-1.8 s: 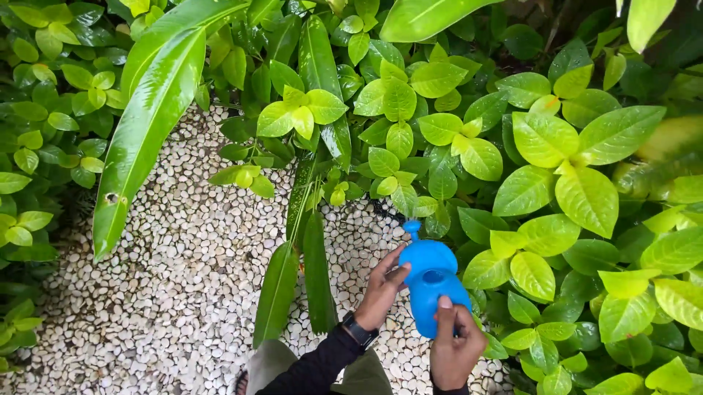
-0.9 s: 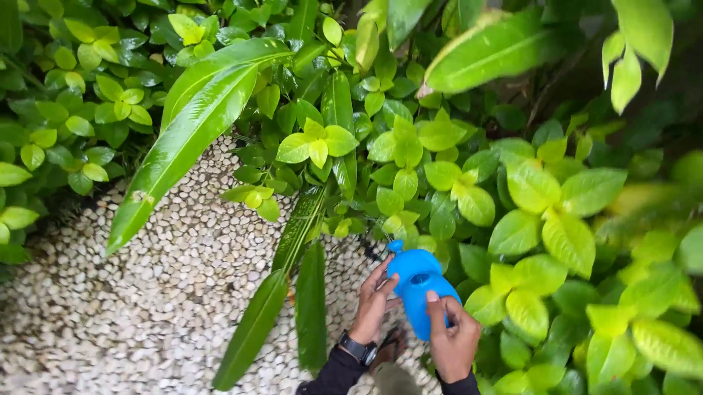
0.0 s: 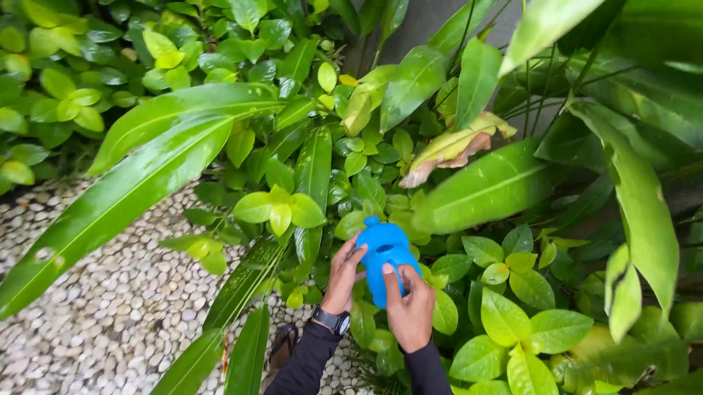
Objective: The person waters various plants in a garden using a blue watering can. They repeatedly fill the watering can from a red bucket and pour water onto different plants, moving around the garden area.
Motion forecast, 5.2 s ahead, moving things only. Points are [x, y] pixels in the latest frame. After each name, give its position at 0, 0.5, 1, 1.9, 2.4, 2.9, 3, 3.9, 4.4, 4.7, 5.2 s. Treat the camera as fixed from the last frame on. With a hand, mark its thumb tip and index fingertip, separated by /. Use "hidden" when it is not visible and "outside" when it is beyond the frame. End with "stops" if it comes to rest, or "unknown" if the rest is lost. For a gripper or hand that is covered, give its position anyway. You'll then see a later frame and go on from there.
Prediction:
blue plastic watering can: [388, 259] [390, 193] [424, 224] [515, 344] outside outside [605, 376] outside outside outside outside
left hand: [364, 245]/[359, 227] [370, 184]/[370, 178] [410, 215]/[410, 209] [489, 315]/[489, 301] outside [566, 371]/[554, 339] [567, 346]/[560, 324] outside outside outside outside
right hand: [388, 266]/[402, 293] [389, 193]/[392, 217] [432, 246]/[431, 258] [525, 349]/[508, 372] outside outside [619, 390]/outside outside outside outside outside

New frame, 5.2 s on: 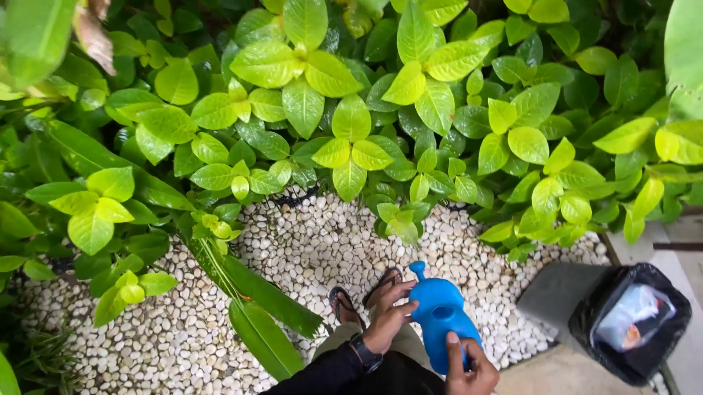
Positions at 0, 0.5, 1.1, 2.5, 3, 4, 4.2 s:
blue plastic watering can: [444, 319] [453, 277] [567, 122] outside [594, 10] [643, 191] [656, 247]
left hand: [419, 298]/[419, 278] [421, 259]/[418, 232] [515, 132]/[494, 111] outside [567, 4]/[559, 6] [601, 177]/[576, 164] [618, 236]/[584, 210]
right hand: [453, 334]/[452, 360] [461, 306]/[460, 333] [572, 143]/[584, 168] outside outside/[599, 20] [670, 203]/[656, 226] [683, 269]/[667, 287]

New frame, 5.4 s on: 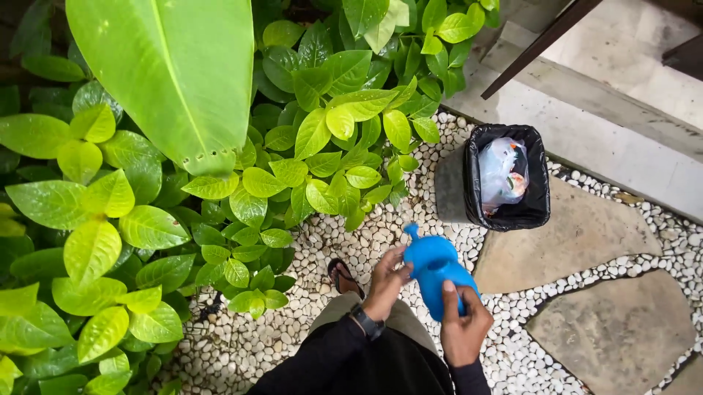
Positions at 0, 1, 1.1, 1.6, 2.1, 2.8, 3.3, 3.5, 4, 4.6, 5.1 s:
blue plastic watering can: [439, 273] outside [556, 13] outside outside outside outside outside outside outside outside
left hand: [411, 261]/[407, 243] [508, 18]/[483, 11] [512, 35]/[493, 27] outside outside outside outside outside outside outside outside
right hand: [451, 282]/[448, 308] outside/[579, 27] [576, 2]/[579, 33] outside outside outside outside outside outside outside outside

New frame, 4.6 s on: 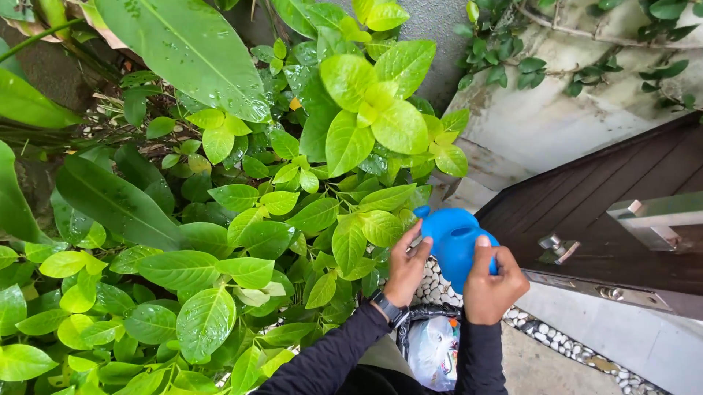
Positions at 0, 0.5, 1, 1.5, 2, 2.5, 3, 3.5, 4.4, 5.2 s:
blue plastic watering can: [459, 244] [448, 258] [399, 361] outside outside outside outside outside outside outside
left hand: [430, 238]/[420, 217] [424, 252]/[417, 232] [374, 347]/[371, 321] outside outside outside outside outside outside outside
right hand: [490, 238]/[479, 264] [473, 259]/[465, 286] [415, 380]/outside outside outside outside outside outside outside outside

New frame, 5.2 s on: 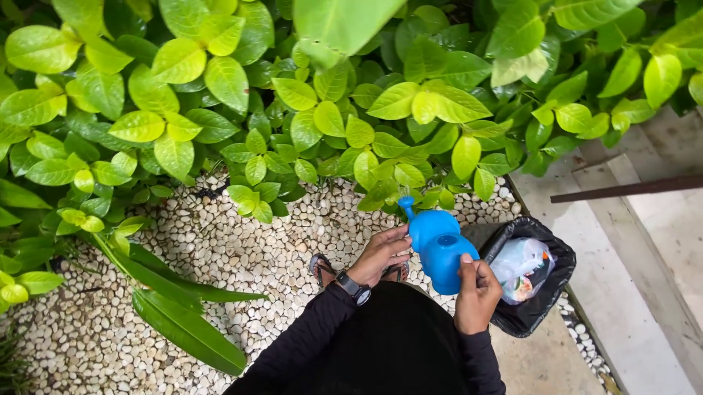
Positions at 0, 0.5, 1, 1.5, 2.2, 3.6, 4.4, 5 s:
blue plastic watering can: [443, 247] [497, 266] [488, 254] [449, 221] [326, 117] [290, 11] outside outside
left hand: [409, 239]/[409, 225] [464, 253]/[459, 243] [450, 245]/[448, 236] [410, 222]/[408, 208] [293, 119]/[307, 110] [262, 3]/[293, 15] outside outside
right hand: [467, 257]/[466, 284] [526, 281]/[518, 305] [518, 269]/[517, 296] [468, 235]/[478, 262] [319, 126]/[322, 155] [270, 7]/[284, 35] outside outside

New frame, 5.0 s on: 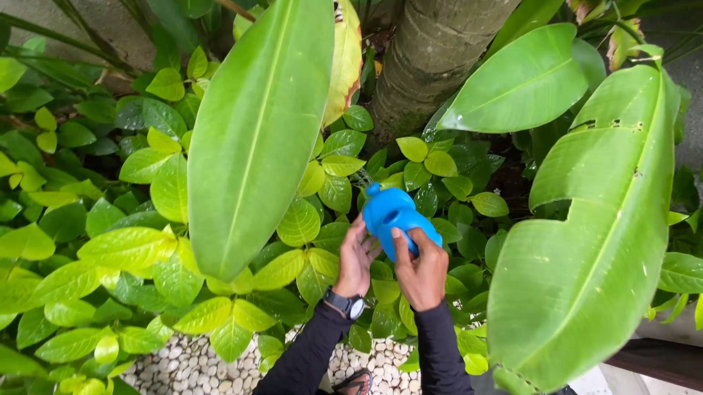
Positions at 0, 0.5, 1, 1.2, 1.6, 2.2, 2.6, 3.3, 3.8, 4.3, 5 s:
blue plastic watering can: [397, 221] [445, 344] outside outside outside outside outside outside outside [213, 385] [283, 320]
left hand: [364, 222]/[367, 207] [395, 344]/[398, 314] outside/[406, 387] outside outside/[327, 364] outside outside outside outside outside/[206, 352] [232, 332]/[255, 286]
right hand: [399, 232]/[400, 253] [446, 380]/outside outside outside outside outside outside outside outside outside [282, 348]/[290, 375]

